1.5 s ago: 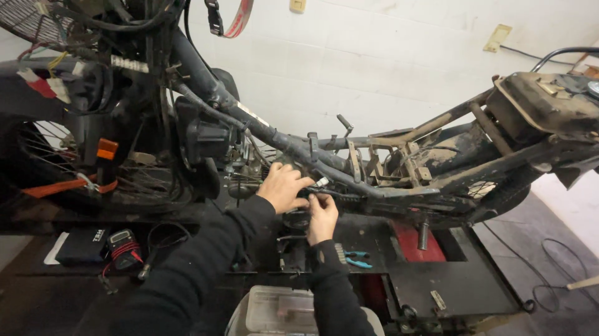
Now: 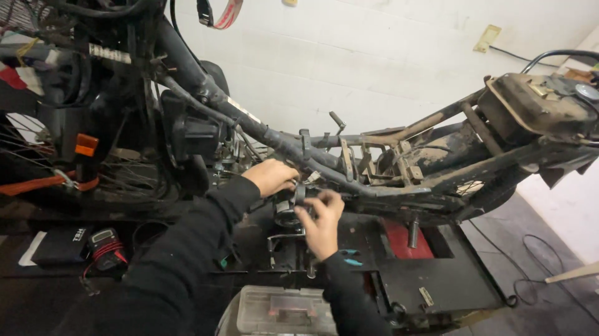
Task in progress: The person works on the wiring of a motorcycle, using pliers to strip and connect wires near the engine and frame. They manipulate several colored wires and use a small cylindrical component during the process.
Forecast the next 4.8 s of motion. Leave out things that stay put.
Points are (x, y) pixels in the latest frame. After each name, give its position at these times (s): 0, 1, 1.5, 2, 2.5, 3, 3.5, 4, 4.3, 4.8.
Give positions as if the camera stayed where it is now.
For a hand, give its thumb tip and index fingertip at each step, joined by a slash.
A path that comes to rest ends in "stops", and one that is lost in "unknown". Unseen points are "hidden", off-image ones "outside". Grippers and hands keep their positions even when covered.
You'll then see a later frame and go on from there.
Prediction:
roll of black electrical tape: (299, 194) (306, 174) (305, 166) (297, 187) (302, 184) (311, 170) (313, 173) (299, 174) (297, 189) hidden
wire bundle with white connector: (305, 182) (312, 182) (312, 180) (313, 185) (313, 187) (319, 180) (317, 186) (316, 182) stops
left hand: (294, 184)/(296, 174) (297, 187)/(296, 168) (316, 172)/(303, 159) (298, 195)/(305, 174) (303, 205)/(305, 189) (300, 192)/(311, 174) (316, 191)/(319, 160) (304, 186)/(310, 164) (299, 208)/(307, 177) (300, 191)/(296, 173)
right hand: (294, 208)/(304, 202) (303, 184)/(311, 174) (310, 185)/(316, 177) (311, 187)/(316, 183) (312, 188)/(316, 183) (318, 183)/(322, 180) (310, 191)/(313, 184) (312, 184)/(316, 181) stops

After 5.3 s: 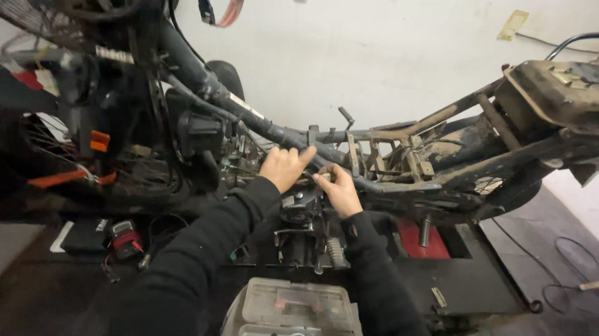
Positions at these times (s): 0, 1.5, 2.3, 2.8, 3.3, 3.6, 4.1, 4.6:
wire bundle with white connector: (315, 176) (306, 173) (307, 163) (304, 172) (298, 172) (298, 174) (297, 171) (290, 169)
left hand: (297, 162)/(305, 150) (300, 179)/(301, 151) (302, 179)/(290, 155) (293, 189)/(295, 166) (287, 189)/(291, 167) (287, 190)/(295, 167) (288, 187)/(295, 164) (285, 181)/(281, 172)
right hand: (314, 177)/(317, 176) (312, 175)/(309, 180) (313, 162)/(314, 171) (315, 173)/(312, 177) (298, 170)/(295, 170) (301, 176)/(293, 173) (308, 170)/(305, 164) (295, 159)/(294, 147)

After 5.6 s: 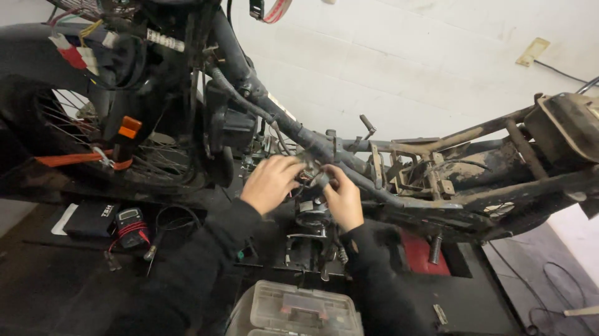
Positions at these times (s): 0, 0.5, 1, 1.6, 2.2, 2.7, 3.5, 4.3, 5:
roll of black electrical tape: (320, 179) (314, 196) (308, 194) (304, 196) (300, 192) (307, 182) (325, 170) (309, 172) (311, 187)
wire bundle with white connector: (308, 177) (319, 184) (318, 184) (320, 185) (324, 184) (326, 179) (335, 182) (325, 182) (327, 181)
left hand: (297, 186)/(300, 166) (299, 174)/(301, 172) (300, 179)/(305, 170) (300, 187)/(302, 175) (305, 184)/(305, 172) (307, 187)/(306, 167) (315, 182)/(320, 165) (315, 184)/(320, 164) (311, 195)/(316, 162)
right hand: (324, 183)/(323, 169) (323, 193)/(318, 184) (318, 195)/(320, 189) (316, 196)/(313, 190) (306, 191)/(304, 186) (313, 187)/(314, 176) (333, 181)/(330, 175) (331, 180)/(322, 175) (332, 182)/(322, 175)

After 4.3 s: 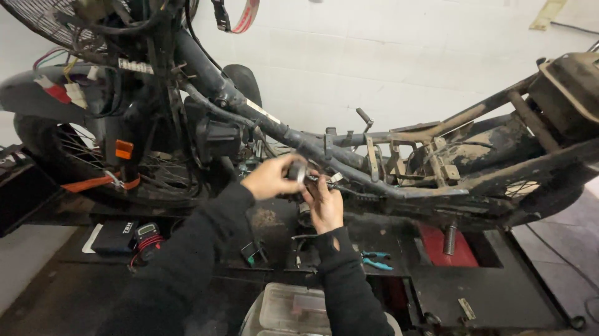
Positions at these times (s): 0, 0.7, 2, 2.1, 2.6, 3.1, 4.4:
roll of black electrical tape: (297, 172) (300, 187) hidden hidden (294, 175) (297, 185) (312, 166)
left hand: (303, 183)/(308, 163) (302, 194)/(302, 162) (318, 167)/(304, 164) (317, 161)/(306, 163) (296, 187)/(291, 178) (293, 197)/(291, 181) (309, 168)/(309, 160)
right hand: (324, 177)/(316, 174) (325, 180)/(316, 174) (316, 176)/(309, 175) (317, 175)/(311, 172) (325, 170)/(318, 186) (322, 174)/(322, 186) (315, 181)/(305, 180)

